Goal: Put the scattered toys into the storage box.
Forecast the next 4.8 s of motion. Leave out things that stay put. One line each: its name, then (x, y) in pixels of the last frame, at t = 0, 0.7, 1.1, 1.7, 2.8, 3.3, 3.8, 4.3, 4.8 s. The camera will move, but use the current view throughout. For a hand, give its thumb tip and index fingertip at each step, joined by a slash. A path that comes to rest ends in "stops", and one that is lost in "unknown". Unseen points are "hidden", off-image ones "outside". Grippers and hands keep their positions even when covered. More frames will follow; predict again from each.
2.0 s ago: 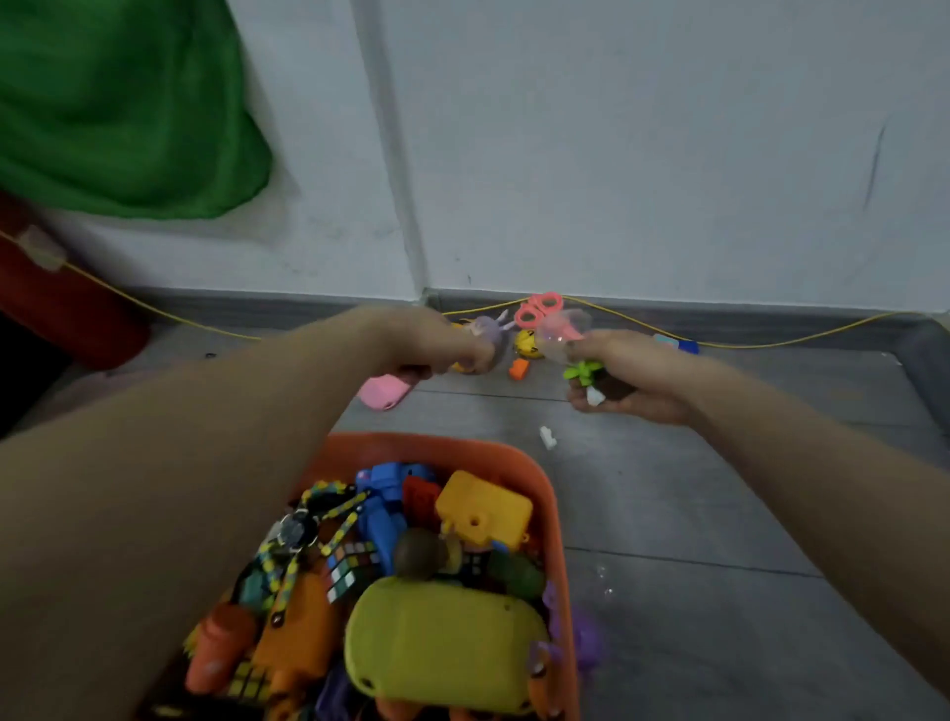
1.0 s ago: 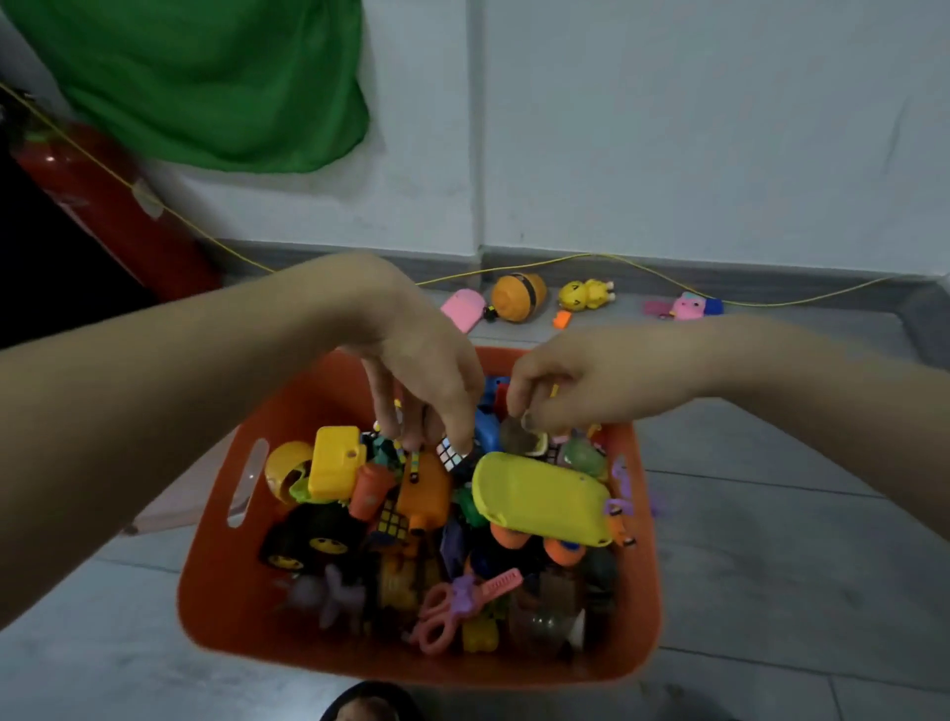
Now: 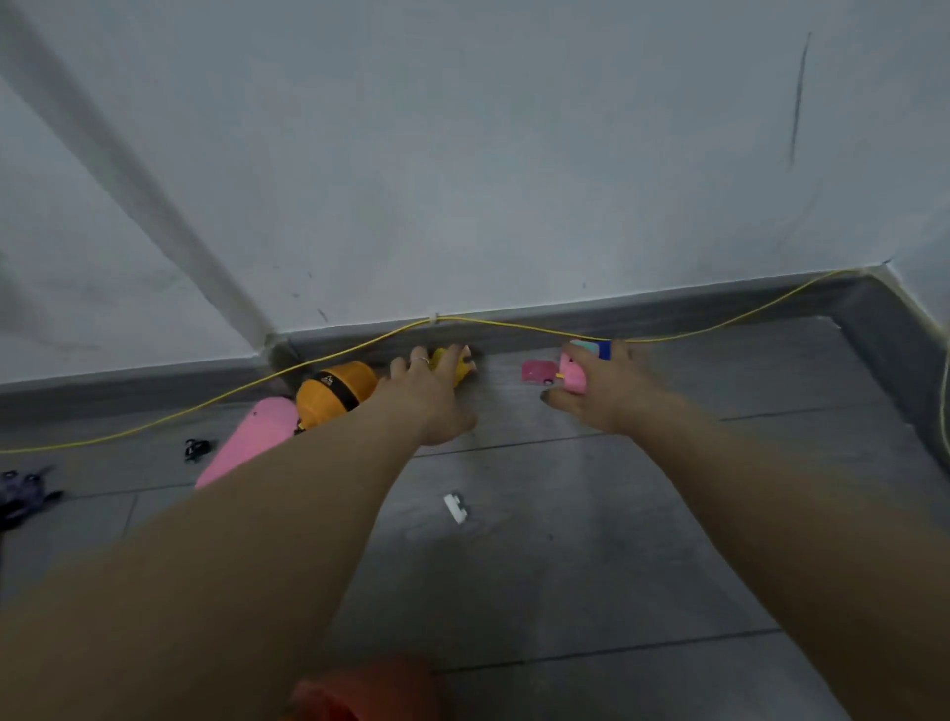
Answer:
orange barrel toy with black stripe: (335, 394) (335, 394) (335, 394) (335, 394) (335, 394) (335, 394) (335, 394) (335, 394) (340, 446)
yellow animal figure: (451, 363) (408, 417) (399, 458) (469, 472) (329, 401) outside outside stops
chunky pink toy with blue block: (574, 370) (575, 369) (558, 407) (559, 449) (447, 493) outside outside stops
left hand: (476, 413)/(454, 339) (431, 426)/(409, 393) (408, 489)/(406, 442) (471, 515)/(468, 466) (315, 504)/(318, 430) unknown
right hand: (543, 390)/(568, 344) (562, 376)/(584, 351) (550, 368)/(564, 349) (535, 388)/(535, 370) (368, 385)/(379, 418) unknown

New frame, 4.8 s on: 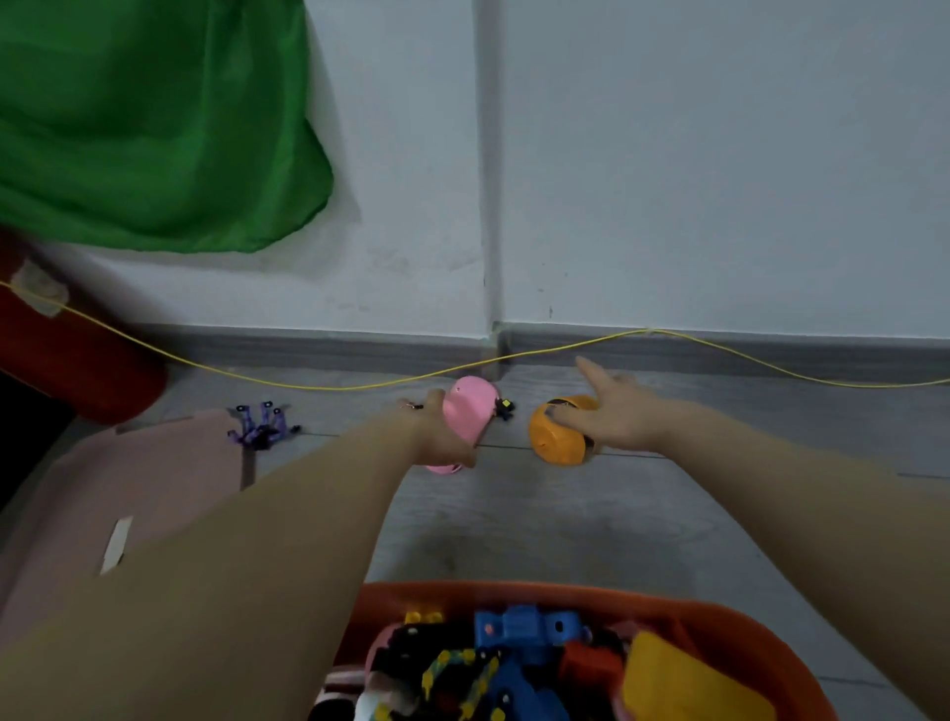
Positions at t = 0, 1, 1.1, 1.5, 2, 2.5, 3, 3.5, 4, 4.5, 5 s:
pink oval case: (462, 419) (444, 438) (438, 421) (352, 398) (246, 564) outside outside stops
orange barrel toy with black stripe: (564, 431) (566, 476) (592, 487) (558, 385) outside outside stops
purple spider-like toy: (263, 428) (263, 428) (263, 428) (263, 428) (263, 428) (263, 428) (263, 428) (263, 428) (278, 426) (298, 356) outside
left hand: (472, 461)/(439, 389) (449, 467)/(440, 433) (442, 447)/(436, 419) (369, 444)/(369, 408) (210, 666)/(274, 569) outside (330, 693)/(351, 689) (233, 448)/(225, 436) (276, 441)/(271, 440) (305, 296)/(282, 324) outside/(171, 719)
right hand: (540, 411)/(572, 357) (527, 486)/(517, 445) (548, 492)/(538, 452) (482, 411)/(498, 384) unknown

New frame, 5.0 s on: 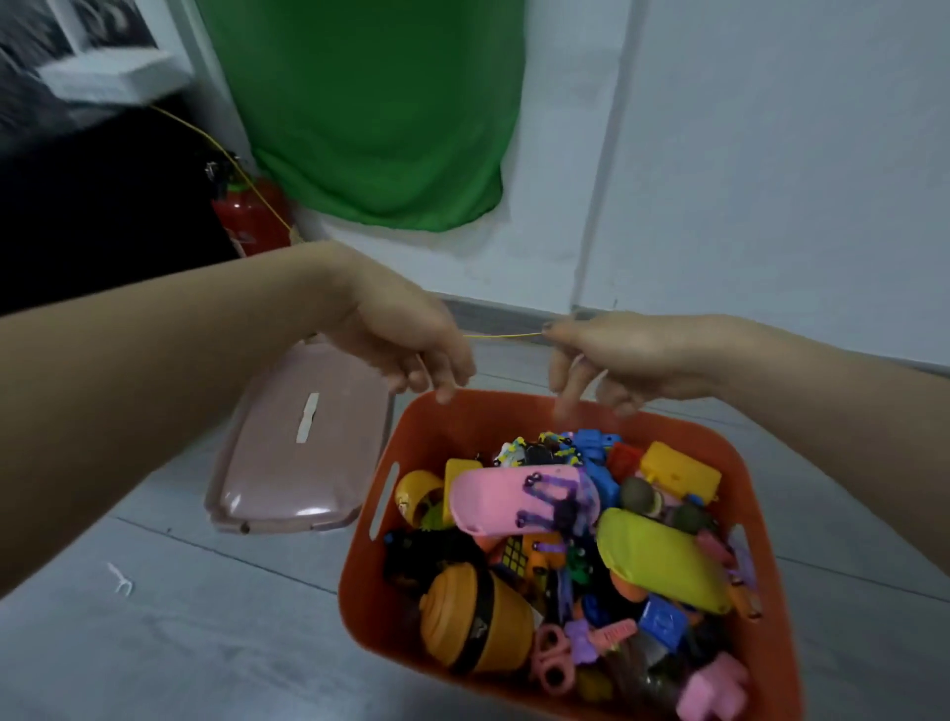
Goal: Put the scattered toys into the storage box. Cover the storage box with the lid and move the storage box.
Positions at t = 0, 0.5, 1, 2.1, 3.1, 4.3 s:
pink box lid: (304, 431) (304, 431) (304, 431) (280, 381) (573, 526) (556, 529)
left hand: (473, 377)/(464, 389) (267, 422)/(243, 412) (275, 466)/(265, 478) (217, 426)/(211, 456) (401, 442)/(375, 500) (406, 422)/(401, 437)
right hand: (547, 327)/(556, 381) (290, 379)/(290, 389) (340, 465)/(369, 475) (336, 328)/(357, 336) (709, 411)/(721, 405) (750, 475)/(749, 529)

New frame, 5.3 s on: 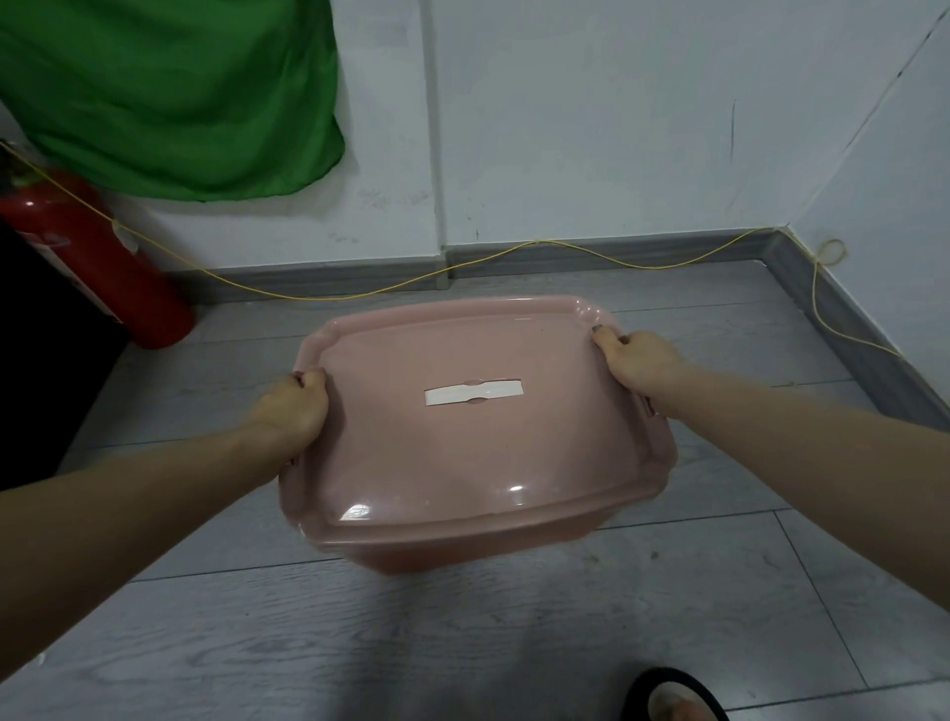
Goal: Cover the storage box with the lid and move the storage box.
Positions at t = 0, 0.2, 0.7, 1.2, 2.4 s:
pink box lid: (477, 419) (476, 419) (480, 406) (692, 169) (775, 232)
left hand: (311, 364)/(303, 388) (312, 363)/(306, 388) (327, 341)/(311, 388) (519, 31)/(489, 132) (660, 193)/(638, 226)
right hand: (600, 329)/(614, 366) (599, 329)/(610, 360) (613, 322)/(617, 359) (903, 76)/(882, 151) (875, 183)/(882, 201)

